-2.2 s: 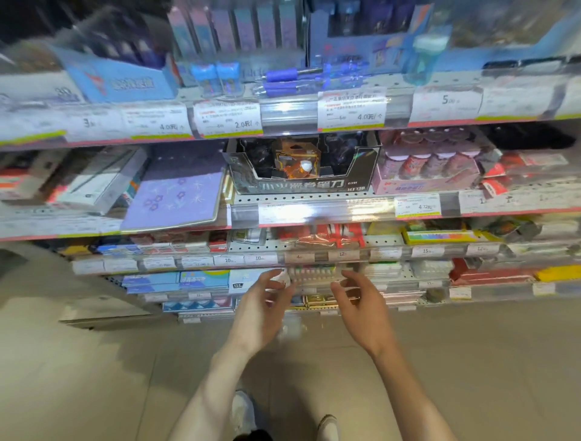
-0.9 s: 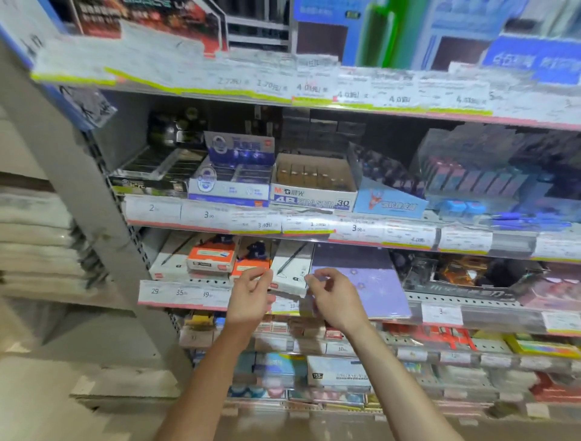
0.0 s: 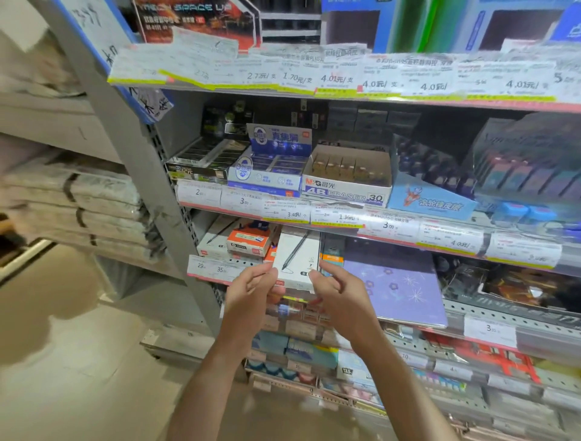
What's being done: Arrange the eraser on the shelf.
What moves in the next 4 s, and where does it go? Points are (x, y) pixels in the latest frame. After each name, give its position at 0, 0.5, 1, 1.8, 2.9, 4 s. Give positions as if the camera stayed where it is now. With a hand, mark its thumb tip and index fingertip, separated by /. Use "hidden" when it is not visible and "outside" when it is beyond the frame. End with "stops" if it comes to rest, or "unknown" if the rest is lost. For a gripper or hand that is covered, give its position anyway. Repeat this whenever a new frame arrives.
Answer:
white compass set box: (296, 259) (211, 244) (202, 243) (215, 233) stops
orange compass set box: (251, 237) (251, 237) (251, 237) (251, 237) (251, 239) (288, 248)
left hand: (274, 269)/(275, 263) (181, 255)/(185, 249) (171, 255)/(176, 251) (197, 245)/(193, 252) (228, 233)/(230, 229) (267, 254)/(270, 252)
right hand: (314, 273)/(314, 264) (217, 253)/(226, 249) (204, 256)/(215, 254) (214, 246)/(209, 265) (260, 239)/(270, 241) (300, 262)/(299, 256)

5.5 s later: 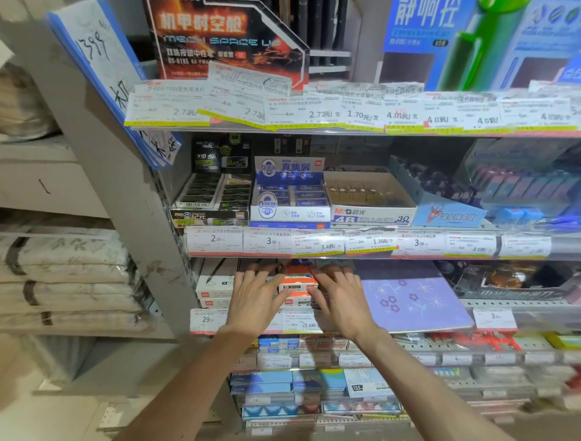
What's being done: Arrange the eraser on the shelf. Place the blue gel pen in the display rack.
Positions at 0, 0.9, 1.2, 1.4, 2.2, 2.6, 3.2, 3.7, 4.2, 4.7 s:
blue gel pen: hidden hidden hidden hidden (569, 218) (569, 218) (569, 218) (569, 218) outside outside
left hand: (291, 289)/(281, 275) (286, 288)/(280, 267) (281, 317)/(276, 295) (289, 373)/(284, 352) (524, 381)/(527, 382) (573, 318)/(571, 314) outside outside outside outside
right hand: (311, 286)/(314, 274) (307, 291)/(317, 269) (315, 326)/(325, 303) (336, 384)/(341, 367) outside/(561, 389) outside outside outside outside outside

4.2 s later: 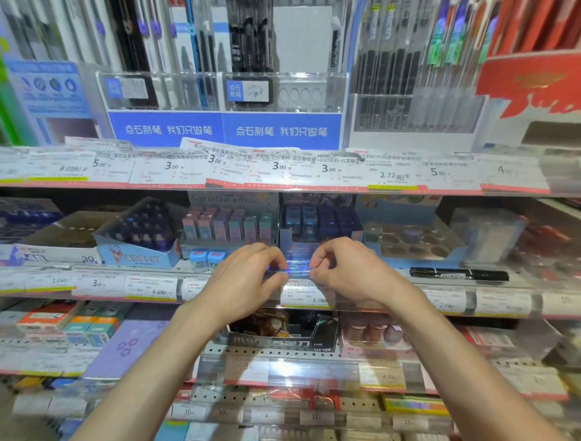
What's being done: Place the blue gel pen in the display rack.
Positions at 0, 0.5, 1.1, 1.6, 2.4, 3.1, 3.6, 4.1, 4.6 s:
blue gel pen: (299, 266) (301, 252) (288, 224) (283, 66) outside (280, 43) stops
left hand: (290, 272)/(286, 266) (286, 257)/(286, 250) (271, 231)/(274, 219) (266, 91)/(258, 90) (246, 88)/(251, 67) (245, 89)/(251, 69) (233, 111)/(238, 91) (212, 236)/(217, 227) (259, 264)/(261, 258)
right hand: (315, 270)/(315, 273) (320, 244)/(320, 246) (322, 214)/(324, 218) (291, 28)/(300, 11) outside outside (278, 12)/outside (304, 220)/(297, 216) (322, 264)/(321, 264)

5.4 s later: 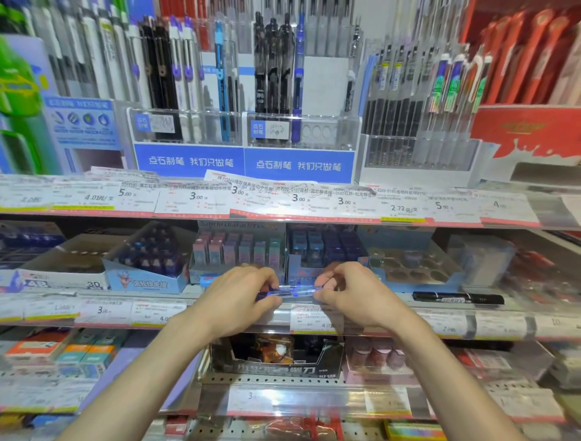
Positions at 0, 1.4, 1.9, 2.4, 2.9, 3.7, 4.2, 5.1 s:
blue gel pen: (295, 291) (322, 114) (331, 33) (317, 76) (311, 87) (310, 80) stops
left hand: (284, 294)/(278, 288) (307, 150)/(294, 150) (285, 145)/(287, 115) (283, 145)/(284, 113) (284, 145)/(285, 114) (272, 211)/(277, 199) (276, 282)/(279, 276) (282, 284)/(278, 293)
right hand: (315, 292)/(321, 291) (332, 88)/(348, 64) outside (327, 29)/outside (319, 57)/(318, 29) (341, 160)/(336, 152) (333, 289)/(330, 286) (319, 284)/(320, 297)

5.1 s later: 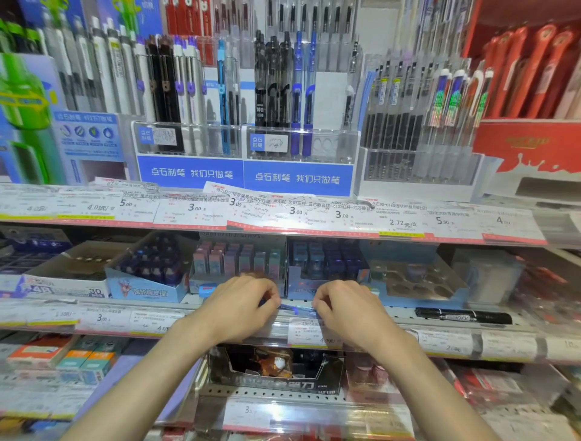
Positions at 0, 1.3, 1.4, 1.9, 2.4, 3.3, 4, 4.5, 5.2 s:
blue gel pen: (297, 309) (296, 290) (295, 292) (291, 236) (325, 93) (330, 69) (323, 97) (322, 102) (322, 102)
left hand: (281, 295)/(276, 305) (277, 298)/(275, 292) (274, 301)/(273, 297) (264, 255)/(264, 251) (303, 143)/(300, 134) (290, 155)/(290, 126) (290, 154)/(290, 125) (282, 164)/(285, 139) (273, 275)/(279, 269)
right hand: (318, 297)/(319, 310) (316, 286)/(316, 282) (315, 289)/(314, 285) (317, 226)/(316, 216) (328, 64)/(342, 52) (326, 26)/(341, 10) (320, 80)/(329, 92) (321, 111)/(331, 84) (338, 292)/(334, 285)

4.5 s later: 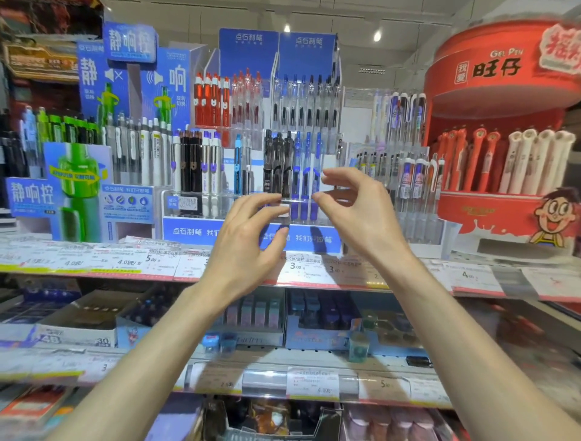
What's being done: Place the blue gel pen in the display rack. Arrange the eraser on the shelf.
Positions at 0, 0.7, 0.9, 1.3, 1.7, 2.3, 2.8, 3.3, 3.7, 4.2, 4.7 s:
teal bottle-shaped eraser: (359, 346) (359, 346) (359, 346) (359, 346) (360, 348) (407, 322) (398, 332) (386, 333) stops
small blue-capped eraser: (228, 344) (228, 344) (228, 344) (228, 344) (228, 344) (228, 344) (228, 344) (228, 344) (228, 344) (228, 344) (239, 338)
left hand: (284, 228)/(287, 208) (276, 323)/(281, 318) (302, 355)/(303, 350) (312, 363)/(307, 361) (310, 364)/(307, 363) (336, 367)/(330, 360) (338, 365)/(329, 359) (329, 360)/(328, 355) (250, 343)/(252, 338) (199, 358)/(195, 355) (201, 358)/(196, 359)
right hand: (316, 189)/(323, 169) (333, 339)/(329, 333) (351, 360)/(349, 359) (364, 351)/(366, 352) (349, 345)/(361, 332) (398, 319)/(405, 316) (394, 330)/(395, 331) (398, 332)/(394, 321) (301, 333)/(300, 330) (227, 340)/(225, 327) (235, 331)/(237, 320)

